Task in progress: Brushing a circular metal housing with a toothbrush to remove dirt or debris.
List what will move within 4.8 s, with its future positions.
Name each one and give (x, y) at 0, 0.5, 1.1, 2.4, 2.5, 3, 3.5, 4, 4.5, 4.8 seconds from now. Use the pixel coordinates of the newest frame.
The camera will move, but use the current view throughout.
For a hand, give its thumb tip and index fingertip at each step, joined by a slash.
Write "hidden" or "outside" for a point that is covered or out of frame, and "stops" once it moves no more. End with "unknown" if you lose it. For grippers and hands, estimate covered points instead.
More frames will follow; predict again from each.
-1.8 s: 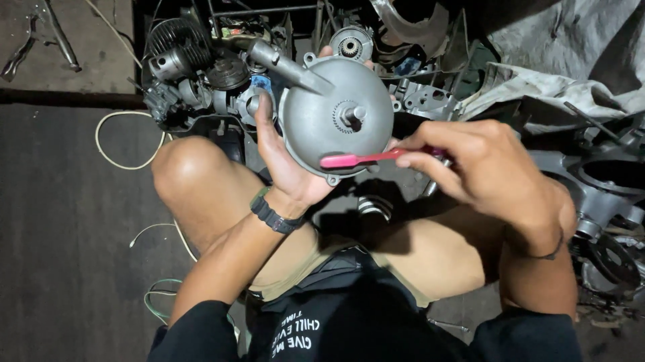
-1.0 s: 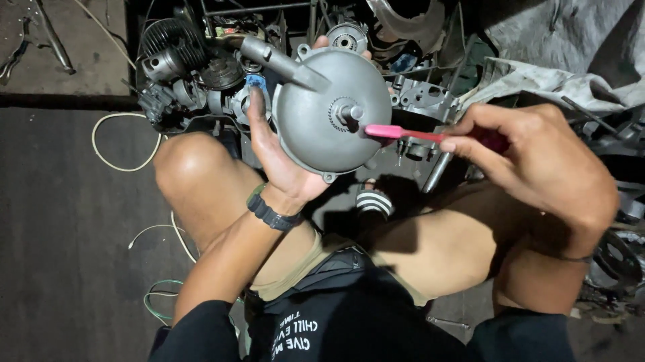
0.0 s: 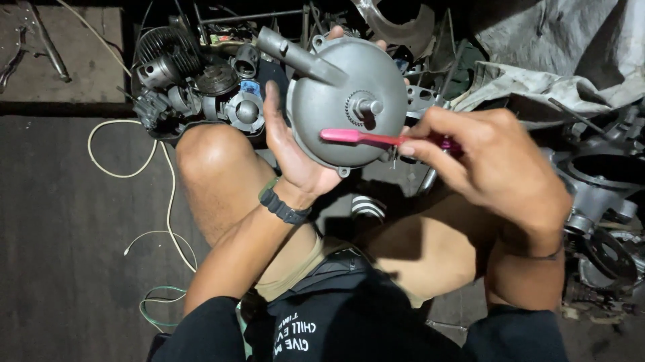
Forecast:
pink and red toothbrush: (391, 140) (386, 140) (400, 141) (443, 121) (441, 121) (434, 122) (447, 108) (451, 116) (454, 110) (408, 135)
left hand: (273, 85)/(339, 38) (267, 82)/(330, 32) (265, 84)/(332, 36) (261, 86)/(326, 36) (263, 86)/(325, 33) (265, 84)/(328, 31) (268, 81)/(336, 30) (262, 83)/(335, 33) (255, 80)/(326, 29) (270, 83)/(339, 36)
right hand: (409, 152)/(417, 146) (399, 150)/(412, 145) (413, 150)/(423, 136) (455, 132)/(466, 124) (448, 134)/(463, 122) (445, 126)/(456, 119) (455, 112)/(465, 102) (457, 121)/(466, 106) (465, 113)/(477, 101) (425, 139)/(440, 128)

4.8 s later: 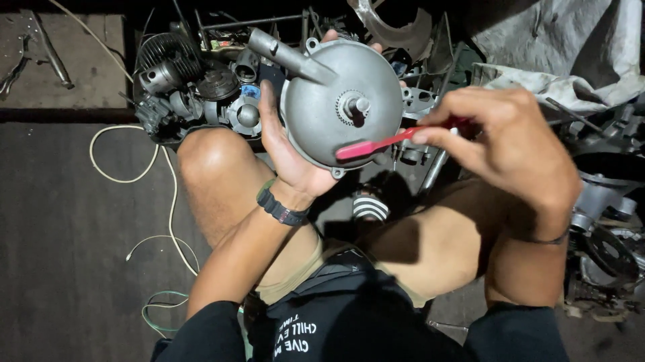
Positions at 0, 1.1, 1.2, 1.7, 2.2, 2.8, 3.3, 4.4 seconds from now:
pink and red toothbrush: (404, 135) (397, 122) (420, 100) (400, 125) (395, 132) (417, 123) (404, 127) (425, 120)
left hand: (267, 84)/(334, 37) (275, 85)/(332, 49) (274, 82)/(343, 53) (277, 82)/(340, 46) (273, 82)/(335, 42) (269, 82)/(330, 35) (274, 88)/(336, 43) (266, 85)/(330, 35)
right hand: (421, 138)/(436, 128) (396, 127)/(430, 120) (426, 102)/(449, 98) (404, 129)/(436, 126) (396, 139)/(432, 135) (418, 132)/(446, 127) (411, 131)/(439, 127) (432, 126)/(458, 125)

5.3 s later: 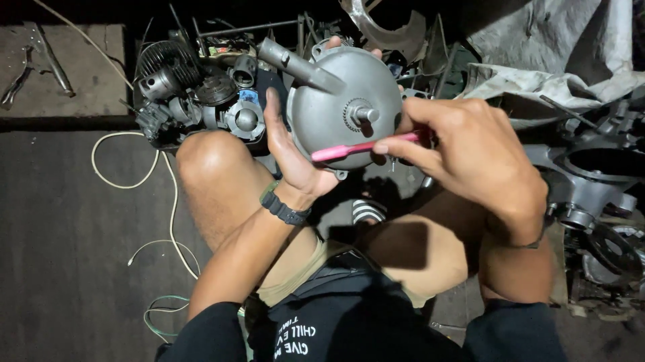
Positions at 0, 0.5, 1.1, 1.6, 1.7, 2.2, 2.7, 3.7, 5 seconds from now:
round silver metal housing: (344, 109) (339, 108) (338, 108) (338, 108) (338, 108) (345, 115) (390, 108) (379, 116) (335, 120)
pink and red toothbrush: (376, 145) (384, 140) (392, 137) (400, 139) (397, 140) (372, 112) (462, 104) (415, 104) (430, 126)
left hand: (272, 94)/(333, 64) (269, 92)/(334, 46) (268, 91)/(330, 44) (264, 90)/(332, 44) (263, 93)/(331, 46) (280, 93)/(344, 53) (274, 93)/(358, 58) (293, 92)/(370, 76) (271, 87)/(347, 41)
right hand: (382, 148)/(416, 140) (388, 144)/(426, 138) (394, 145)/(433, 136) (405, 147)/(436, 135) (405, 147)/(431, 133) (376, 130)/(380, 98) (447, 106)/(438, 76) (420, 103)/(421, 86) (434, 129)/(462, 116)

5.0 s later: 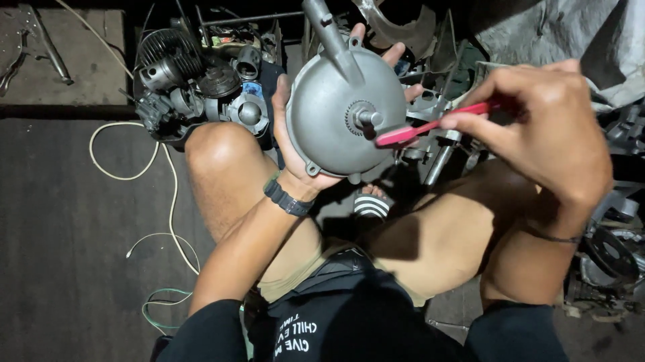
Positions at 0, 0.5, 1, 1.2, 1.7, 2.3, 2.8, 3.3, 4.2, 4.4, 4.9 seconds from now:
round silver metal housing: (346, 112) (349, 113) (350, 113) (350, 114) (348, 113) (350, 116) (348, 116) (349, 116) (329, 108) stops
pink and red toothbrush: (442, 122) (445, 120) (417, 131) (449, 105) (431, 114) (417, 127) (450, 101) (449, 102) (402, 141) (387, 140) (378, 150)
left hand: (283, 75)/(360, 31) (286, 77)/(366, 33) (314, 82)/(365, 32) (313, 80)/(368, 34) (305, 93)/(366, 31) (316, 74)/(373, 33) (313, 79)/(368, 31) (317, 75)/(368, 31) (293, 77)/(333, 27) (296, 80)/(331, 27) (292, 90)/(323, 30)
right hand: (446, 125)/(476, 112) (446, 124)/(482, 108) (426, 113)/(451, 124) (485, 61)/(499, 98) (458, 71)/(480, 93) (437, 81)/(455, 104) (481, 58)/(498, 80) (480, 58)/(492, 82) (421, 150)/(416, 134) (404, 148)/(401, 126) (397, 167)/(400, 152)

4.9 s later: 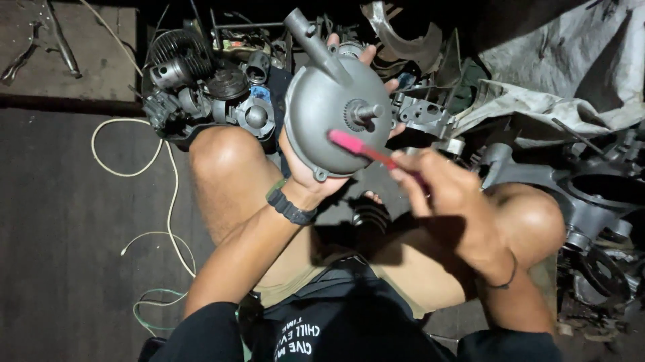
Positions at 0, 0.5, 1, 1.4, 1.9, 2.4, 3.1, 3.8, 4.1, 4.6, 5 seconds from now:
round silver metal housing: (338, 114) (341, 118) (339, 116) (335, 114) (330, 109) (323, 106) (318, 107) (314, 106) (313, 105) (314, 106) (319, 107)
pink and red toothbrush: (383, 160) (368, 166) (378, 153) (361, 176) (372, 168) (394, 156) (391, 168) (413, 142) (411, 143) (396, 156) (408, 143)
left hand: (302, 98)/(335, 41) (302, 113)/(340, 43) (305, 102)/(337, 40) (295, 91)/(333, 36) (283, 108)/(326, 32) (280, 98)/(320, 24) (278, 78)/(318, 19) (275, 90)/(312, 19) (280, 80)/(310, 18) (279, 82)/(313, 18) (278, 76)/(322, 22)
right hand: (402, 177)/(405, 163) (385, 185)/(391, 175) (399, 169)/(399, 163) (377, 188)/(385, 184) (390, 185)/(395, 177) (414, 170)/(419, 166) (405, 183)/(410, 177) (429, 158)/(438, 151) (426, 158)/(437, 152) (414, 169)/(419, 158) (424, 155)/(432, 151)

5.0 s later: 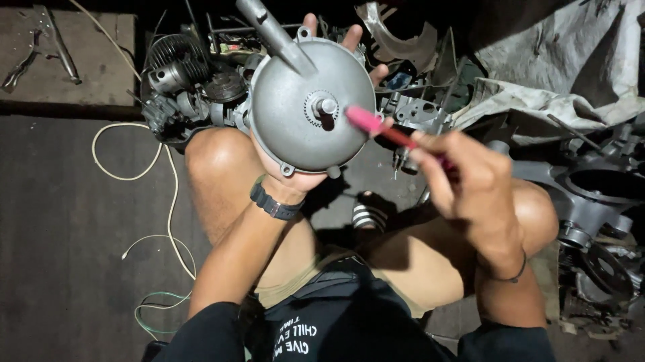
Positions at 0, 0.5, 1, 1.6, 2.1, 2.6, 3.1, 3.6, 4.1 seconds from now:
round silver metal housing: (312, 105) (318, 112) (336, 127) (343, 127) (322, 114) (343, 135) (319, 111) (337, 105) (335, 57)
pink and red toothbrush: (402, 139) (404, 146) (400, 142) (418, 120) (405, 137) (419, 117) (421, 129) (413, 78) (407, 62)
left hand: (270, 75)/(313, 20) (280, 81)/(325, 20) (290, 104)/(359, 38) (309, 96)/(367, 43) (290, 72)/(333, 20) (315, 82)/(374, 50) (284, 70)/(336, 17) (302, 52)/(367, 19) (298, 36)/outside
right hand: (419, 151)/(426, 147) (422, 156)/(422, 144) (419, 157)/(426, 148) (435, 139)/(439, 127) (420, 152)/(426, 143) (432, 137)/(437, 127) (433, 147)/(437, 140) (429, 96)/(429, 91) (417, 77)/(419, 79)

